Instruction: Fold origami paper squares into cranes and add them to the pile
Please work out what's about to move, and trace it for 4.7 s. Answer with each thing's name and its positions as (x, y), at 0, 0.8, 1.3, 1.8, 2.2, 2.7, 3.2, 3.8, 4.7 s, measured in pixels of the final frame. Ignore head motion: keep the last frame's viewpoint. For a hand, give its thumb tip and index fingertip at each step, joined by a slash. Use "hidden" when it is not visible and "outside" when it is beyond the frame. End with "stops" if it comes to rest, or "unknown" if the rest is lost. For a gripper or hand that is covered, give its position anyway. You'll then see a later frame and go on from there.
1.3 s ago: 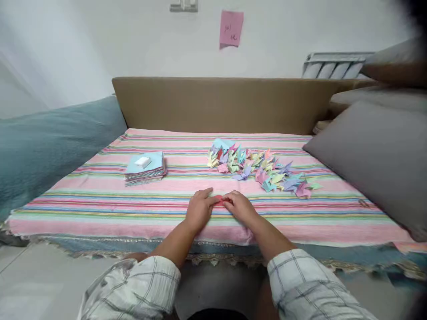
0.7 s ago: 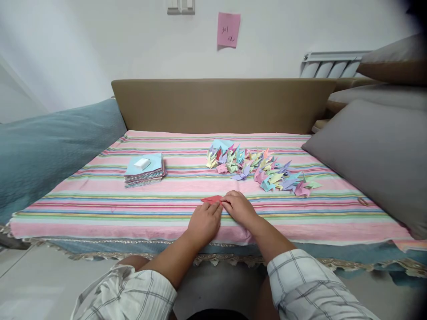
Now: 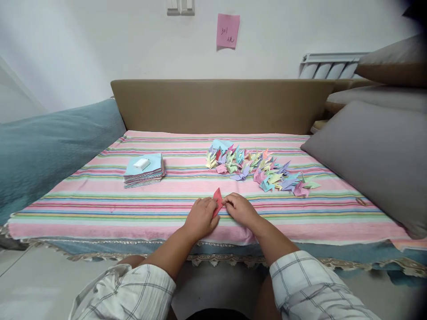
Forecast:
left hand: (218, 217)/(220, 207) (213, 210)/(217, 205) (213, 209)/(211, 208) (211, 204)/(207, 210) (207, 204)/(209, 203) (212, 209)/(215, 207) (214, 207)/(211, 208) (212, 203)/(214, 201) (225, 200)/(222, 203)
right hand: (228, 204)/(221, 205) (219, 209)/(220, 210) (217, 210)/(218, 210) (218, 205)/(218, 208) (220, 205)/(217, 204) (221, 205)/(217, 205) (237, 206)/(229, 207) (234, 204)/(231, 194) (223, 199)/(223, 200)

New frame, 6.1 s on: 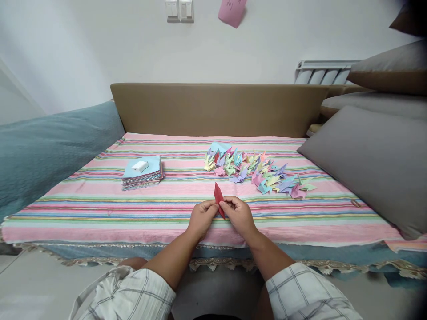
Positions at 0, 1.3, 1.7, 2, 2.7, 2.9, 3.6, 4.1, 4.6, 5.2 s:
red origami paper: (219, 199) (220, 203) (219, 203) (220, 203) (220, 206) (220, 208) (220, 216) (220, 219) (221, 223) (214, 207)
left hand: (221, 204)/(224, 203) (221, 206)/(220, 207) (221, 207)/(218, 207) (222, 207)/(218, 208) (221, 205)/(214, 204) (221, 205)/(216, 196) (225, 211)/(221, 212) (226, 214)/(222, 215) (229, 219)/(223, 219) (216, 203)/(214, 204)
right hand: (221, 202)/(219, 202) (221, 205)/(220, 204) (223, 204)/(220, 205) (222, 204)/(220, 205) (223, 203)/(221, 205) (221, 204)/(220, 206) (222, 205)/(222, 207) (222, 205)/(221, 208) (226, 200)/(227, 204) (228, 197)/(225, 200)

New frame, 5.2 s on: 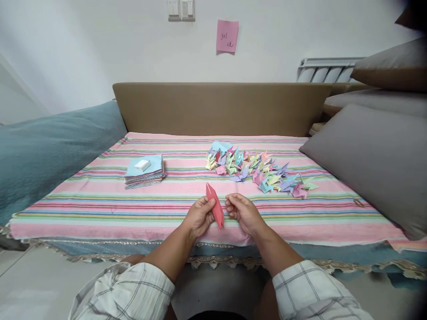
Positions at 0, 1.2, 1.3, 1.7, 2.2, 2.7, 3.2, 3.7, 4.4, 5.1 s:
left hand: (217, 201)/(215, 202) (218, 202)/(214, 202) (220, 202)/(215, 204) (216, 206)/(211, 201) (218, 210)/(218, 210) (213, 217)/(220, 206) (214, 213)/(221, 208) (215, 208)/(212, 213) (213, 206)/(212, 203) (215, 206)/(216, 201)
right hand: (229, 195)/(226, 198) (220, 208)/(222, 200) (218, 208)/(222, 202) (220, 209)/(220, 207) (221, 214)/(214, 206) (224, 213)/(215, 207) (223, 211)/(214, 206) (220, 208)/(218, 208) (219, 204)/(220, 207) (219, 205)/(215, 200)

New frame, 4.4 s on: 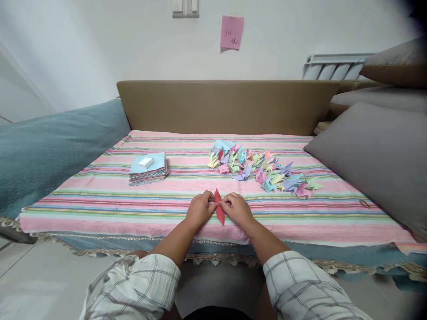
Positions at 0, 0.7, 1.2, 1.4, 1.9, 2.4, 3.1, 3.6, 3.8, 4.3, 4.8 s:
red origami paper: (220, 207) (220, 209) (219, 208) (219, 209) (219, 208) (219, 207) (219, 206) (210, 199) (211, 200) (211, 199) (222, 211)
left hand: (216, 204)/(214, 201) (218, 204)/(219, 199) (217, 204)/(217, 198) (217, 205)/(217, 199) (216, 205)/(217, 194) (216, 205)/(215, 194) (222, 205)/(212, 184) (214, 195)/(205, 184) (215, 196)/(206, 186) (214, 197)/(206, 187) (226, 209)/(220, 198)
right hand: (222, 202)/(223, 205) (222, 203)/(218, 198) (221, 203)/(218, 198) (221, 203)/(218, 197) (221, 203)/(217, 195) (221, 204)/(219, 194) (220, 200)/(222, 191) (233, 235)/(227, 229) (229, 233)/(227, 230) (211, 257)/(221, 259) (225, 209)/(223, 205)

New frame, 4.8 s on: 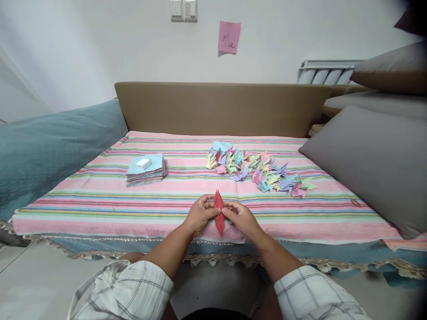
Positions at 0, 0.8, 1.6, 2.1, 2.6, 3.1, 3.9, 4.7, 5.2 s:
red origami paper: (219, 212) (220, 206) (219, 208) (222, 209) (220, 199) (221, 198) (222, 200) (217, 209) (216, 210)
left hand: (223, 209)/(217, 198) (220, 204)/(218, 203) (218, 203)/(213, 197) (219, 206)/(219, 200) (221, 209)/(220, 206) (221, 206)/(218, 207) (223, 207)/(214, 201) (220, 203)/(217, 206) (216, 199)/(212, 209)
right hand: (222, 210)/(220, 205) (223, 205)/(219, 203) (225, 206)/(219, 202) (226, 209)/(222, 203) (224, 209)/(220, 206) (224, 206)/(222, 205) (223, 205)/(222, 198) (218, 209)/(218, 215) (215, 214)/(215, 213)

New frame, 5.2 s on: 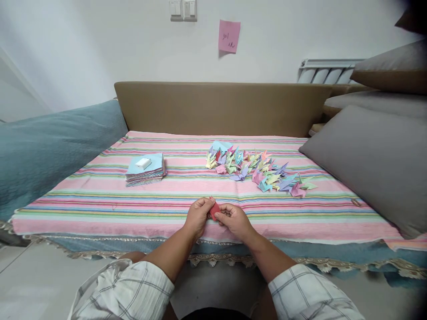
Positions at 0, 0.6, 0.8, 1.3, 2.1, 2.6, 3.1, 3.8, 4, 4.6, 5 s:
red origami paper: (215, 210) (219, 199) (216, 200) (214, 200) (221, 201) stops
left hand: (215, 199)/(211, 209) (222, 207)/(218, 203) (221, 206)/(219, 204) (219, 204)/(214, 207) (221, 205)/(220, 211) (222, 210)/(221, 210) (224, 209)/(219, 210) (223, 208)/(218, 210) (222, 208)/(217, 210) (222, 207)/(221, 209) (222, 207)/(218, 204)
right hand: (215, 214)/(215, 213) (222, 205)/(225, 205) (222, 206)/(222, 204) (222, 209)/(220, 207) (221, 206)/(222, 206) (225, 206)/(223, 204) (223, 206)/(224, 207) (222, 206)/(223, 206) (221, 209)/(221, 206) (224, 205)/(222, 204) (223, 205)/(222, 204)

